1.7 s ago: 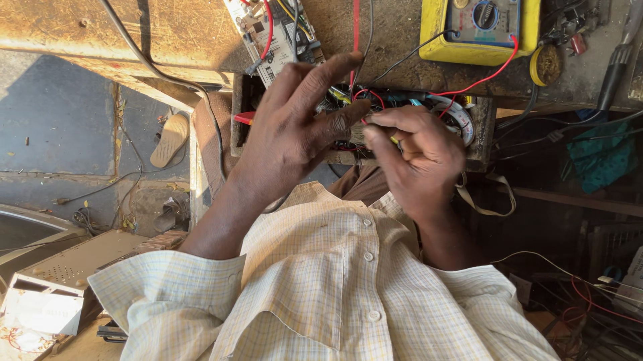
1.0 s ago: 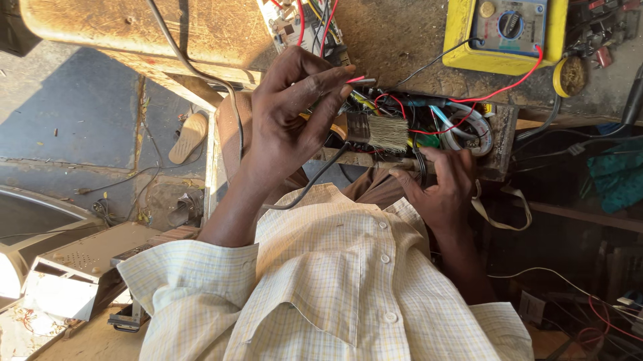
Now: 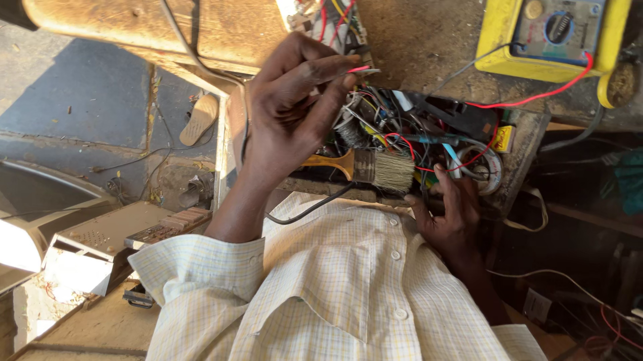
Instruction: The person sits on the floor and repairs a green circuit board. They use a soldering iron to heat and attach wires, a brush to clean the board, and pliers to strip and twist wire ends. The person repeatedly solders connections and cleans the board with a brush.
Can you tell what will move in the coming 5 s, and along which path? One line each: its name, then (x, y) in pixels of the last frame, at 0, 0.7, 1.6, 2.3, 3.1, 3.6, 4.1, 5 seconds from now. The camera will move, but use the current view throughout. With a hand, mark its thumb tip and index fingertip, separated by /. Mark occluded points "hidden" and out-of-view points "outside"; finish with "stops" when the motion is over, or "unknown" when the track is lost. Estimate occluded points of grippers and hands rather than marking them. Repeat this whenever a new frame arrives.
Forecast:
red and black wire pair: (357, 69) (343, 85) (362, 79) (389, 40) (399, 28) (411, 69) (407, 77) (416, 65)
pliers with red and blue handles: hidden hidden hidden hidden (385, 155) (496, 64) (554, 32) (442, 98)
left hand: (351, 79)/(354, 62) (341, 88)/(343, 79) (356, 90)/(360, 75) (387, 58)/(395, 46) (388, 41)/(402, 41) (409, 81)/(419, 53) (409, 87)/(419, 66) (409, 83)/(417, 66)
right hand: (408, 195)/(438, 164) (407, 195)/(424, 174) outside outside (384, 160)/(372, 126) (450, 58)/(474, 44) (512, 19)/(531, 4) (437, 87)/(453, 59)

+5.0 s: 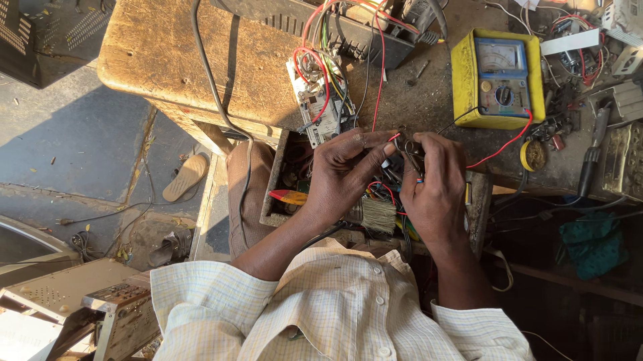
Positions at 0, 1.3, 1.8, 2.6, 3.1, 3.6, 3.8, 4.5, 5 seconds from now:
red and black wire pair: (392, 137) (391, 134) (362, 128) (389, 136) (400, 147) (393, 137) (394, 140) stops
pliers with red and blue handles: (413, 163) (411, 161) (434, 156) (434, 179) (465, 157) (417, 167) stops
left hand: (387, 150)/(392, 138) (402, 161)/(396, 136) (392, 147)/(367, 149) (389, 147)/(402, 135) (398, 159)/(403, 143) (391, 150)/(400, 140) (393, 152)/(403, 140) (394, 152)/(402, 144) (395, 154)/(398, 141)
right hand: (409, 155)/(419, 135) (408, 165)/(414, 155) (420, 154)/(421, 149) (393, 178)/(408, 163) (421, 148)/(431, 145) (412, 161)/(426, 140) (411, 161)/(422, 141) (408, 161)/(418, 157) (409, 163)/(418, 158)

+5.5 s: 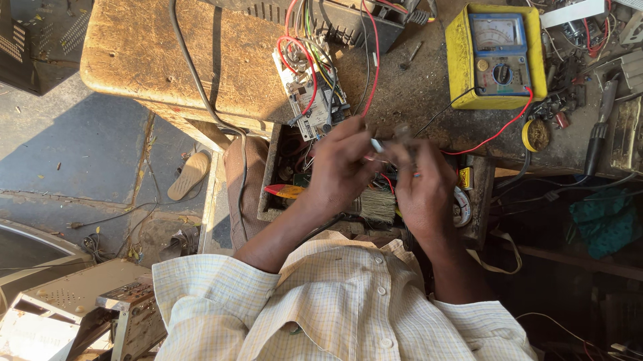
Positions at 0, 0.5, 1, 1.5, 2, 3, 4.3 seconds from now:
red and black wire pair: (364, 118) (350, 132) (364, 148) (379, 144) (384, 147) (385, 147) (338, 145)
pliers with red and blue handles: (407, 152) (393, 175) (380, 198) stops
round yellow flux tin: (535, 134) (535, 134) (536, 140) (475, 155) (409, 156) (402, 154) (510, 135)
left hand: (390, 146)/(361, 150) (352, 141)/(351, 130) (344, 179)/(377, 140) (380, 153)/(381, 141) (382, 157)/(384, 143) (384, 155)/(381, 147) (339, 145)/(333, 138)
right hand: (408, 149)/(409, 147) (361, 210)/(377, 172) (517, 145)/(552, 147) (456, 168)/(502, 148) (400, 169)/(425, 140) (400, 167)/(407, 142) (490, 124)/(522, 95)

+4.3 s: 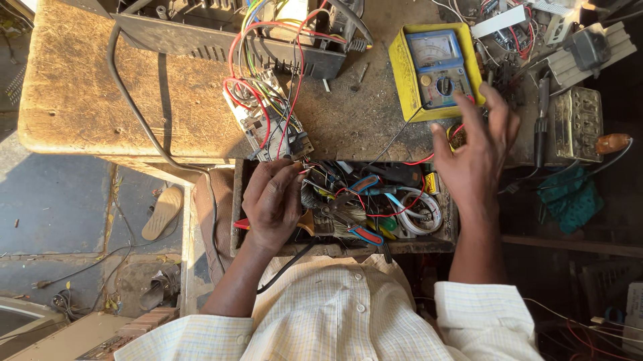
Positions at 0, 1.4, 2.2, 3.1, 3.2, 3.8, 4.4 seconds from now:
red and black wire pair: (300, 171) (284, 178) (297, 174) stops
yellow analog multimeter: (436, 71) (455, 35) stops
soldering iron: (541, 123) (541, 123) (588, 145) (454, 128) (456, 125) (452, 122) (453, 116)
left hand: (302, 171)/(295, 166) (282, 175)/(281, 170) (297, 171)/(289, 165) (298, 176)/(290, 170) (298, 176)/(290, 171) (300, 177)/(292, 169) (297, 173)/(292, 166)
right hand: (441, 131)/(463, 102) (555, 145)/(583, 132) (591, 165)/(602, 158) (466, 136)/(477, 121) (468, 133)/(479, 118) (461, 131)/(472, 116) (468, 125)/(477, 109)

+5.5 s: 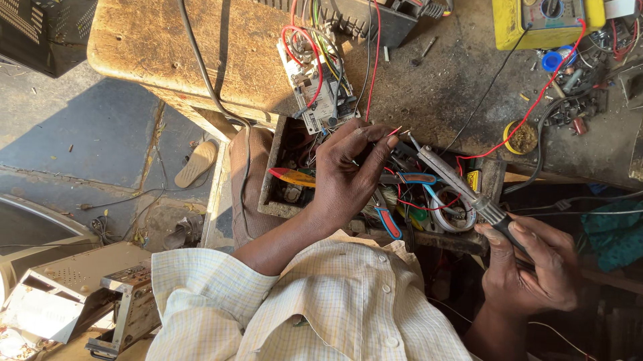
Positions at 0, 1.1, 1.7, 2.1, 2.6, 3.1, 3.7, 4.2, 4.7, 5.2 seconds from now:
soldering iron: (486, 209) (476, 207) (473, 204) (476, 202) (480, 206) (474, 204) stops
right hand: (495, 224)/(517, 225) (483, 224)/(505, 222) (472, 219)/(496, 221) (477, 216)/(501, 219) (485, 220)/(506, 219) (481, 221)/(502, 216) (479, 224)/(500, 218) (467, 224)/(492, 224) (473, 223)/(497, 221) (480, 224)/(504, 219)

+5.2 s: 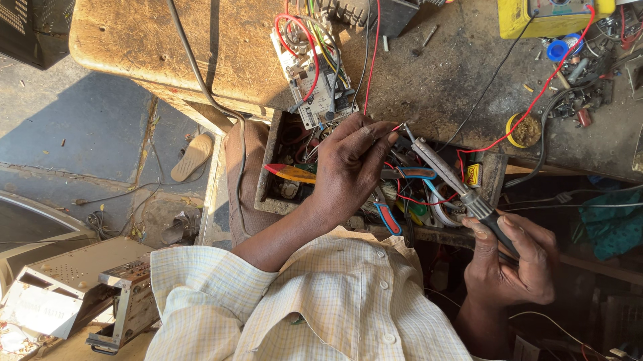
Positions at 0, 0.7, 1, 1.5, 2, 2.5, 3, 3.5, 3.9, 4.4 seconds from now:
red and black wire pair: (396, 127) (389, 133) (373, 137) (368, 138) (367, 140) (369, 140) (383, 144) (404, 141) (401, 139) (399, 140)
round yellow flux tin: (523, 129) (523, 129) (523, 129) (523, 129) (523, 129) (523, 129) (527, 132) (432, 153) (418, 148) (409, 145)
soldering iron: (475, 205) (504, 207) outside outside (626, 125) stops
left hand: (391, 139)/(392, 127) (386, 141)/(387, 130) (373, 146)/(374, 136) (369, 146)/(371, 135) (368, 148)/(369, 137) (369, 148)/(371, 139) (382, 150)/(385, 141) (397, 149)/(402, 136) (397, 147)/(398, 137) (393, 149)/(396, 137)
right hand: (481, 220)/(506, 216) (512, 224)/(531, 218) (637, 226)/outside outside (588, 137)/(617, 130) (494, 145)/(535, 114) (499, 144)/(542, 122) (412, 163)/(450, 131) (404, 158)/(426, 126) (406, 155)/(418, 126)

